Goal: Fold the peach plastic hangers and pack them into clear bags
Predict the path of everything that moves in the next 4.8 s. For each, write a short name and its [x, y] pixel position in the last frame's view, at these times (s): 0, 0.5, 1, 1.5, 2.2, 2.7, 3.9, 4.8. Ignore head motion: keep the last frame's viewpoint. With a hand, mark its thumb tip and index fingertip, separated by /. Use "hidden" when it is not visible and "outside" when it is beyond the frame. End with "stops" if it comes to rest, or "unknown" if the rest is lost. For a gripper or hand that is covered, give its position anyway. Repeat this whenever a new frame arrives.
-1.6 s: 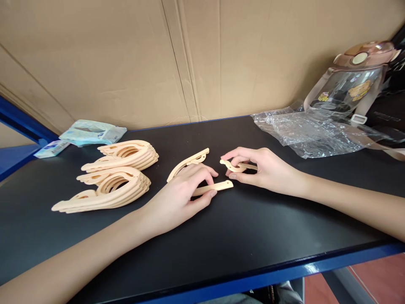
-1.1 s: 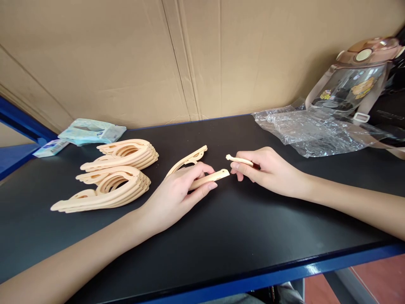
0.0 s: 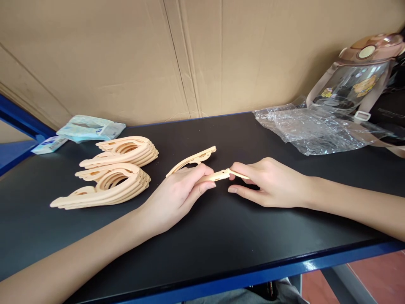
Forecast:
peach folding plastic hanger: [189, 166] [183, 156] [188, 163] [187, 162] [188, 161] [188, 162] [197, 165] [197, 165]
small peach plastic hook: [238, 174] [239, 222] [231, 168] [229, 167] [229, 167] [232, 172] [239, 182] [239, 179]
left hand: [211, 180]/[211, 185] [206, 162]/[203, 167] [213, 181]/[212, 180] [211, 179]/[218, 178] [212, 178]/[218, 176] [212, 180]/[217, 178] [216, 184]/[221, 182] [219, 182]/[221, 177]
right hand: [232, 188]/[239, 186] [228, 235]/[241, 222] [231, 170]/[237, 179] [231, 167]/[238, 178] [230, 166]/[237, 177] [229, 179]/[241, 182] [230, 188]/[239, 185] [229, 181]/[241, 180]

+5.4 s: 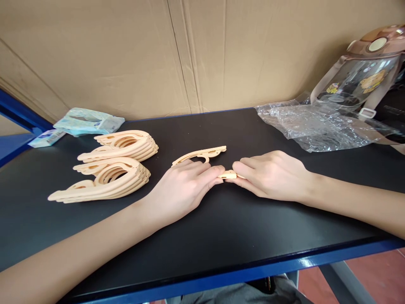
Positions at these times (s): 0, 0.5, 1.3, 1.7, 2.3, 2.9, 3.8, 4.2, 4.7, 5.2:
peach folding plastic hanger: [197, 160] [204, 164] [201, 172] [202, 171] [202, 171] [207, 170] [213, 164] stops
small peach plastic hook: [240, 176] [242, 175] [244, 168] [243, 167] [244, 168] [244, 137] [232, 142] [236, 159] hidden hidden
left hand: [220, 178]/[223, 174] [219, 179]/[220, 170] [190, 160]/[204, 154] [195, 159]/[203, 152] [196, 159]/[202, 151] [192, 164]/[212, 160] [208, 167]/[203, 148] [209, 169]/[200, 146] [209, 169]/[199, 145] [207, 166]/[201, 145]
right hand: [229, 178]/[246, 177] [228, 185]/[243, 177] [234, 177]/[239, 176] [235, 176]/[239, 175] [238, 171]/[241, 171] [258, 148]/[253, 148] [238, 167]/[247, 154] [238, 166]/[228, 148] [245, 168]/[222, 166] [246, 162]/[224, 160]

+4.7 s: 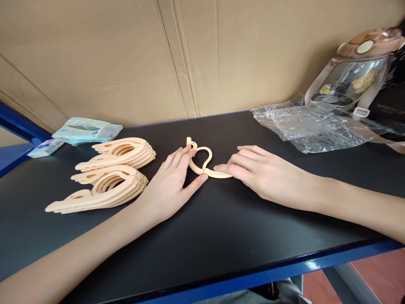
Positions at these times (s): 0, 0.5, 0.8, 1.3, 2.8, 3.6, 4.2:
peach folding plastic hanger: [208, 168] [210, 167] [216, 166] [217, 170] [217, 179] [215, 177] [215, 180]
left hand: [206, 174]/[197, 150] [205, 171]/[198, 151] [190, 170]/[201, 151] [202, 178]/[211, 161] [215, 194]/[210, 153] [218, 196]/[212, 155] [216, 197]/[214, 162]
right hand: [242, 172]/[219, 170] [243, 166]/[221, 164] [245, 159]/[227, 152] [238, 165]/[228, 159] [229, 208]/[208, 163] [228, 189]/[217, 153] [231, 174]/[219, 147]

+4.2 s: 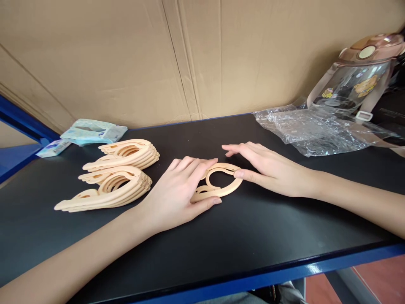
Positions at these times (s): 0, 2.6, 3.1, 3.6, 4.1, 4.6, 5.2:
peach folding plastic hanger: [218, 182] hidden [225, 120] [224, 120] [223, 120] [216, 122] [216, 122]
stack of folded peach hangers: [110, 189] hidden [217, 135] [218, 134] [219, 132] [213, 134] [213, 134]
clear plastic bag: [315, 133] [315, 133] [315, 133] [315, 133] [311, 124] [304, 123] [278, 169]
right hand: [235, 176]/[222, 150] [237, 160]/[230, 152] [237, 172]/[233, 174] [239, 165]/[236, 165] [292, 134]/[296, 135] [308, 132]/[300, 128] [234, 235]/[223, 201]

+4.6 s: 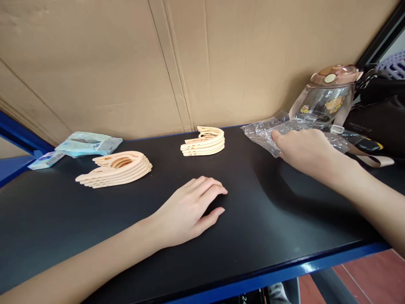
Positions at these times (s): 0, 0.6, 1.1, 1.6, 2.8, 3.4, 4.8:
clear plastic bag: [285, 137] [256, 181] [228, 205] [228, 209] [228, 201] [226, 198] [221, 198]
left hand: [223, 207]/[227, 196] [205, 173]/[202, 161] [186, 179]/[186, 163] [189, 232]/[192, 175] [178, 226]/[184, 170] [175, 219]/[179, 167] [176, 221]/[179, 165]
right hand: [287, 145]/[281, 141] [216, 243]/[208, 210] [249, 169]/[248, 175] [240, 179]/[234, 176] unknown

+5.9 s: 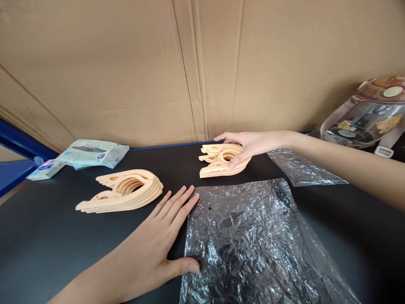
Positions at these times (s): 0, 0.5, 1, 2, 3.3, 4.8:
peach folding plastic hanger: [221, 152] [220, 153] [216, 158] [220, 157] hidden [257, 211]
clear plastic bag: [253, 247] [253, 247] [253, 247] [253, 247] [259, 258] [258, 261]
right hand: [228, 167]/[214, 145] [230, 173]/[208, 139] [226, 181]/[205, 145] [223, 177]/[211, 139] unknown

